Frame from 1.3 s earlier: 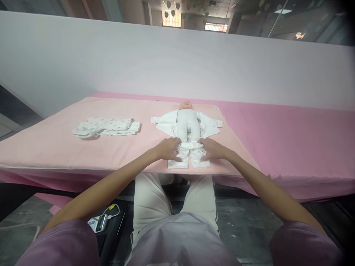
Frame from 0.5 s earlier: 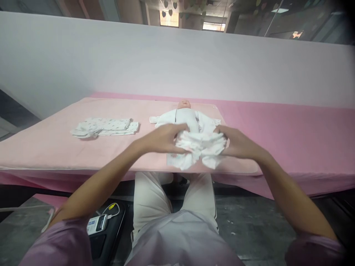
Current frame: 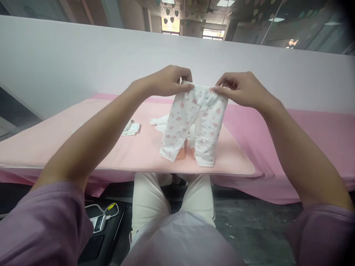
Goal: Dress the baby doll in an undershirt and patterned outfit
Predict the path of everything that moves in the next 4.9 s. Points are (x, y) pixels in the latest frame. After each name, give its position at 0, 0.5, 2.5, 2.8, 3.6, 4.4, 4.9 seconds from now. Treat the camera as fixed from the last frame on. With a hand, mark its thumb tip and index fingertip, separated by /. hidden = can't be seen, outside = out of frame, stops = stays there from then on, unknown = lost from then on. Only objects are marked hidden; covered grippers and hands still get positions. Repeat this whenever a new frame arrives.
white baby pants with pink print: (195, 118) (203, 114) (99, 150) stops
white baby wrap shirt with pink print: (162, 123) (162, 123) (162, 123) (170, 124) (170, 122) (185, 122) (196, 122)
baby doll with white body: (189, 144) (189, 144) (189, 144) (178, 121) (179, 115) (182, 115) (183, 119)
left hand: (192, 90)/(188, 88) (201, 82)/(191, 81) (110, 108)/(105, 108) (175, 118)/(173, 115) (168, 118)/(170, 116) unknown
right hand: (212, 92)/(218, 92) (218, 75)/(230, 83) (174, 121)/(175, 118) (178, 118)/(178, 114) (175, 119)/(176, 115) (179, 116)/(180, 110) (198, 120)/(196, 118)

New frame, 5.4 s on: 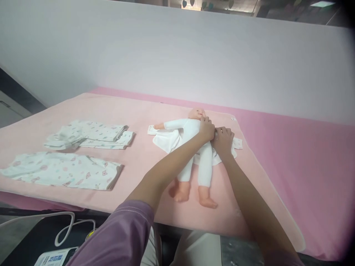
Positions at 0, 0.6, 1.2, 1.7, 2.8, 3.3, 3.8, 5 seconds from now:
white baby wrap shirt with pink print: (217, 150) (212, 149) (212, 148) (212, 148) (212, 148) (212, 148) (193, 147) (194, 140)
baby doll with white body: (198, 142) (191, 143) (192, 141) (193, 141) (304, 164) (316, 165) stops
left hand: (212, 133)/(212, 130) (205, 128)/(202, 121) (202, 126)/(202, 120) (176, 130)/(171, 127) (275, 142)/(265, 138) (214, 130)/(212, 123) (160, 141)/(153, 142) (184, 129)/(179, 126)
right hand: (217, 136)/(214, 131) (225, 140)/(220, 135) (225, 139)/(226, 131) (211, 133)/(217, 133) (315, 156)/(327, 161) (325, 149)/(323, 144) (228, 151)/(236, 154) (204, 130)/(209, 130)

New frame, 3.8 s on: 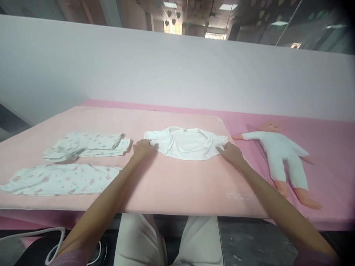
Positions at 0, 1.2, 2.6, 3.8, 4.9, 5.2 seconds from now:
white baby wrap shirt with pink print: (186, 143) (187, 140) (204, 154) (209, 150) (198, 169) (205, 141)
left hand: (157, 144)/(150, 146) (178, 131)/(172, 129) (192, 109)/(185, 108) (238, 62)/(208, 85) (228, 87)/(218, 88) (236, 44)/(246, 49)
right hand: (217, 147)/(224, 149) (195, 130)/(199, 130) (228, 107)/(240, 115) (252, 87)/(234, 82) (232, 128)/(240, 90) (203, 181)/(182, 118)

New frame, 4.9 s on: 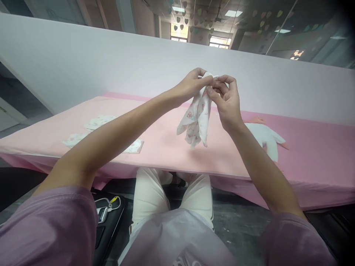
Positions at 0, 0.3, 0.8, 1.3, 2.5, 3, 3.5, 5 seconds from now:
white baby wrap shirt with pink print: (197, 115) (200, 98) (141, 111) (110, 142) (116, 143) stops
black smartphone: hidden (89, 238) (89, 238) (89, 238) (89, 238) (88, 237) hidden (168, 181)
left hand: (213, 79)/(209, 80) (211, 63)/(217, 63) unknown
right hand: (208, 88)/(216, 80) (199, 117)/(189, 97) (156, 143)/(151, 137) (123, 137)/(125, 130) (195, 197)/(194, 203) (193, 194)/(192, 202) (193, 194)/(193, 204) (167, 189)/(166, 184)

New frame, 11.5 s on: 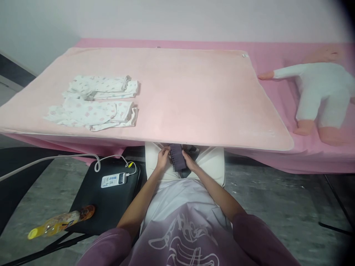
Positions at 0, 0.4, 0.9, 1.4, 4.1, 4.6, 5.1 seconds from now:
left hand: (171, 147)/(171, 149) (170, 146)/(171, 149) (169, 152)/(173, 146) (171, 156)/(179, 151) (174, 145)/(171, 147) stops

